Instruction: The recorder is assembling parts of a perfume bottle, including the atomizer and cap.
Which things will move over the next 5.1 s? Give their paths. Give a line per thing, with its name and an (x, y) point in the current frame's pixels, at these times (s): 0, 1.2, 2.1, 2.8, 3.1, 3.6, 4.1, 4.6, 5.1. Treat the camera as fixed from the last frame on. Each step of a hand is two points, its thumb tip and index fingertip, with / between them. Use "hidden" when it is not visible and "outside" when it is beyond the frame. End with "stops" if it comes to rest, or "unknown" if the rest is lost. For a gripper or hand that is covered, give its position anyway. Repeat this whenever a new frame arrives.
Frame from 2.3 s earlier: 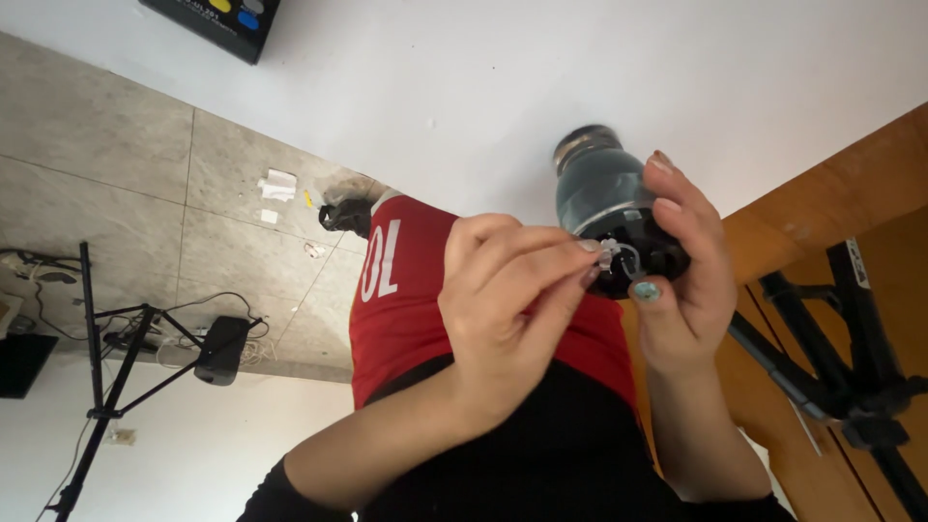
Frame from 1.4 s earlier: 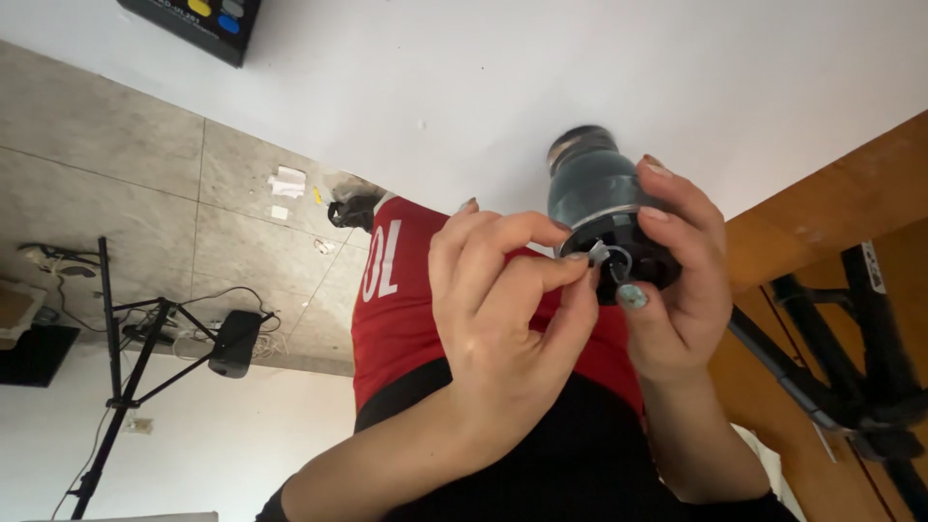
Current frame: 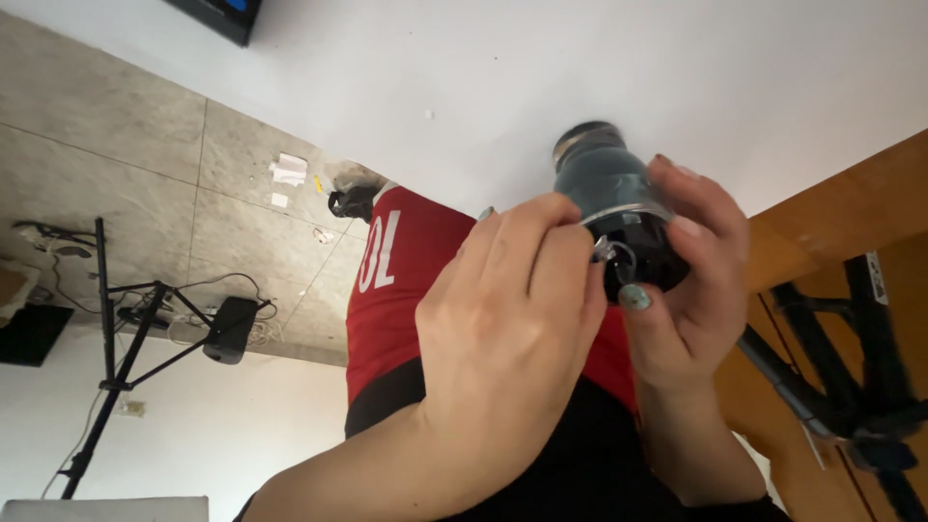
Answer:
glass perfume bottle with black top: (615, 212) (595, 201) (599, 200) (601, 200) (602, 199) (604, 199) (602, 197) (600, 192) (600, 186)
left hand: (589, 263)/(577, 243) (569, 255)/(553, 231) (561, 254)/(547, 237) (570, 254)/(547, 240) (565, 249)/(546, 247) (558, 253)/(555, 247) (568, 270)/(579, 226) (556, 243)/(575, 211) (563, 251)/(582, 217)
right hand: (636, 282)/(661, 215) (627, 280)/(658, 220) (632, 284)/(658, 225) (629, 283)/(651, 229) (630, 286)/(647, 228) (631, 282)/(648, 233) (631, 282)/(647, 225) (628, 277)/(647, 214) (626, 281)/(645, 214)

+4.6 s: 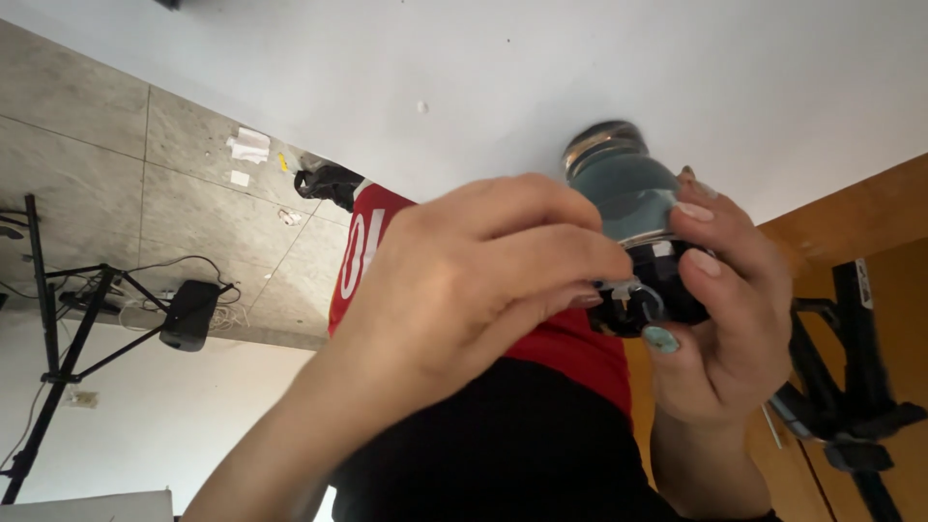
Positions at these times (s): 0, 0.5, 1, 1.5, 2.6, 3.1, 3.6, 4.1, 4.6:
glass perfume bottle with black top: (632, 223) (635, 218) (636, 218) (631, 224) (626, 220) (622, 225) (614, 236) stops
left hand: (591, 293)/(620, 261) (592, 295)/(621, 261) (601, 290)/(623, 276) (593, 293)/(605, 287) (607, 300)/(597, 272) (605, 299)/(610, 280) (593, 293)/(616, 232) (609, 321)/(595, 280) (607, 300)/(604, 286)

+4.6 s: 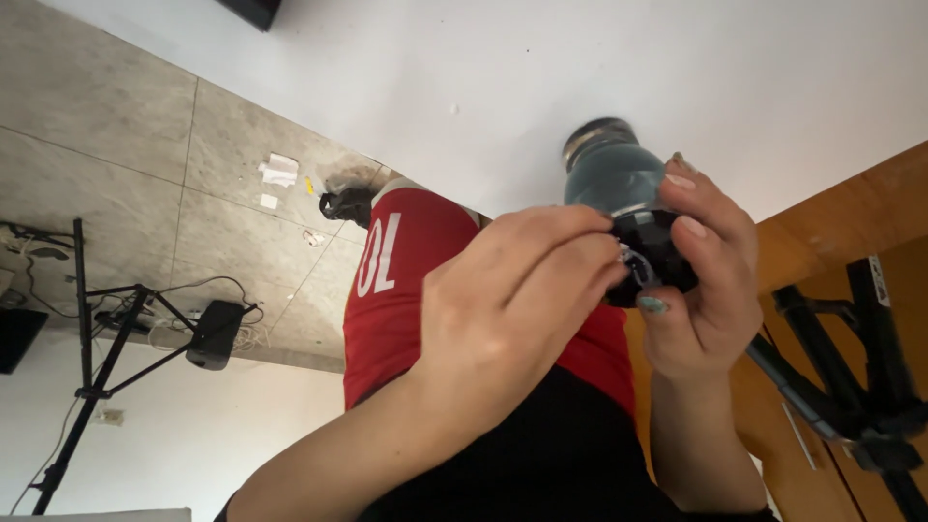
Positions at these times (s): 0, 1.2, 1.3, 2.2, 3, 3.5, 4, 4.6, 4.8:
left hand: (615, 256)/(611, 238) (602, 290)/(599, 240) (605, 304)/(606, 249) (609, 259)/(595, 246) (572, 285)/(581, 255) (610, 276)/(639, 236) (632, 288)/(664, 245) (577, 261)/(592, 228) (584, 251)/(591, 226)

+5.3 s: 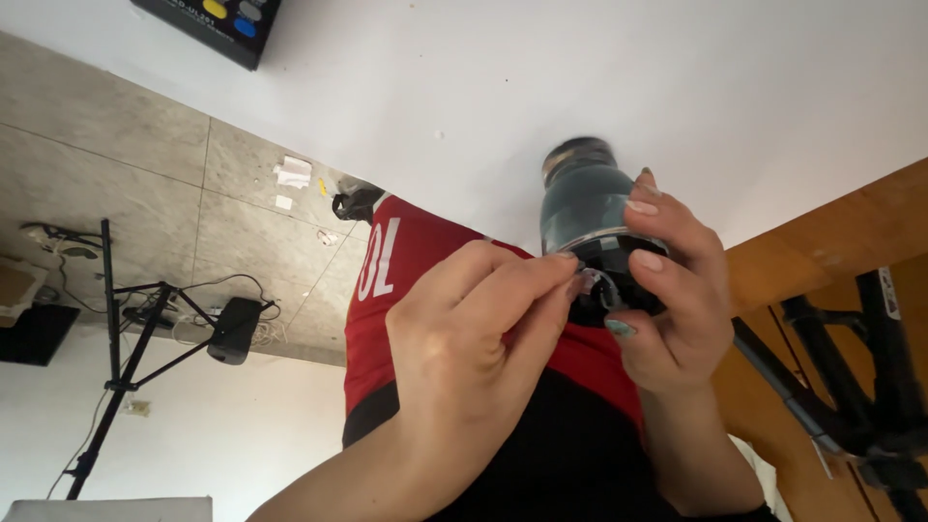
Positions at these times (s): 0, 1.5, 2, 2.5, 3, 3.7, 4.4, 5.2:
glass perfume bottle with black top: (596, 232) (597, 229) (596, 229) (596, 229) (598, 233) outside outside outside
small gold cap: hidden hidden hidden hidden (627, 304) outside outside outside
left hand: (566, 277)/(563, 258) (552, 288)/(558, 284) (482, 256)/(478, 239) (432, 254)/(433, 246) (591, 234)/(583, 166) outside unknown
right hand: (620, 317)/(640, 255) (613, 311)/(634, 254) (672, 333)/(754, 218) (608, 273)/(631, 248) (613, 322)/(657, 293) outside outside outside

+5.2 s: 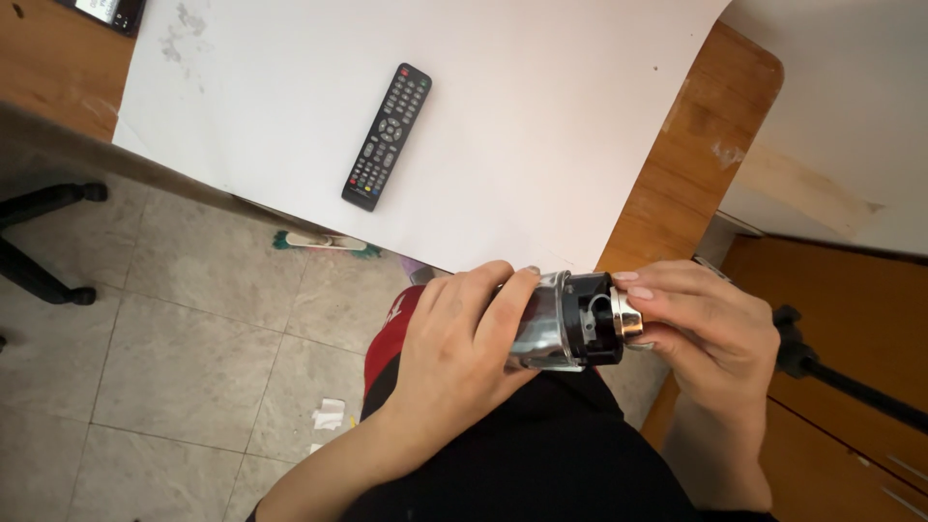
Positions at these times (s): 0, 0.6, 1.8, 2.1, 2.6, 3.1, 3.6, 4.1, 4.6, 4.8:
glass perfume bottle with black top: (555, 319) (558, 316) (567, 344) (565, 338) (565, 312) (595, 297) (593, 352) outside outside outside
small gold cap: (626, 315) (627, 312) (693, 363) (691, 353) (676, 317) (655, 436) outside outside outside outside
left hand: (544, 357)/(529, 271) (547, 354)/(536, 265) (563, 382)/(559, 282) (568, 377)/(559, 276) (574, 359)/(559, 259) (603, 352)/(591, 257) (592, 410)/(598, 321) outside outside outside
right hand: (629, 332)/(636, 287) (629, 329)/(641, 286) (653, 382)/(629, 347) (651, 373)/(626, 336) (650, 345)/(621, 299) (674, 327)/(649, 284) (658, 393)/(652, 350) outside outside outside

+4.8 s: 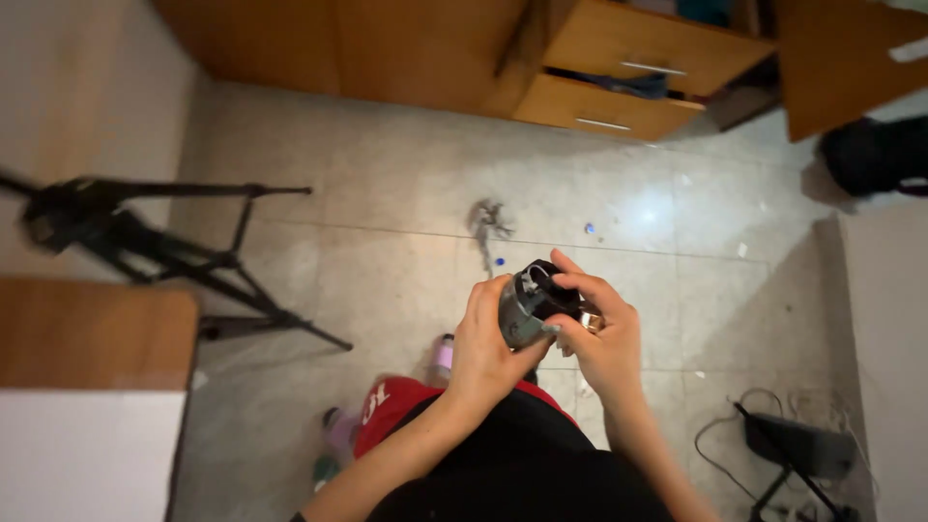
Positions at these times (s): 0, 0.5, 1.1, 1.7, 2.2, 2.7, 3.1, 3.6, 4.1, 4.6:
glass perfume bottle with black top: (534, 306) (632, 256) (673, 226) (605, 285) (590, 289) (593, 286) (629, 256) (647, 245) (665, 241) (657, 261)
small gold cap: (590, 320) (677, 282) (725, 273) (668, 312) (655, 318) (650, 321) (682, 313) (684, 285) (707, 281) hidden
left hand: (551, 333)/(511, 276) (637, 284)/(617, 227) (667, 259)/(680, 197) (576, 293)/(633, 273) (566, 294)/(619, 286) (571, 294)/(623, 285) (619, 282)/(633, 242) (652, 272)/(643, 219) (650, 274)/(673, 210) (649, 277)/(690, 210)
right hand: (550, 320)/(556, 283) (649, 270)/(653, 243) (689, 254)/(711, 223) (637, 308)/(630, 264) (628, 320)/(621, 264) (625, 314)/(613, 273) (651, 296)/(658, 286) (656, 269)/(687, 250) (683, 270)/(709, 253) (630, 306)/(688, 285)

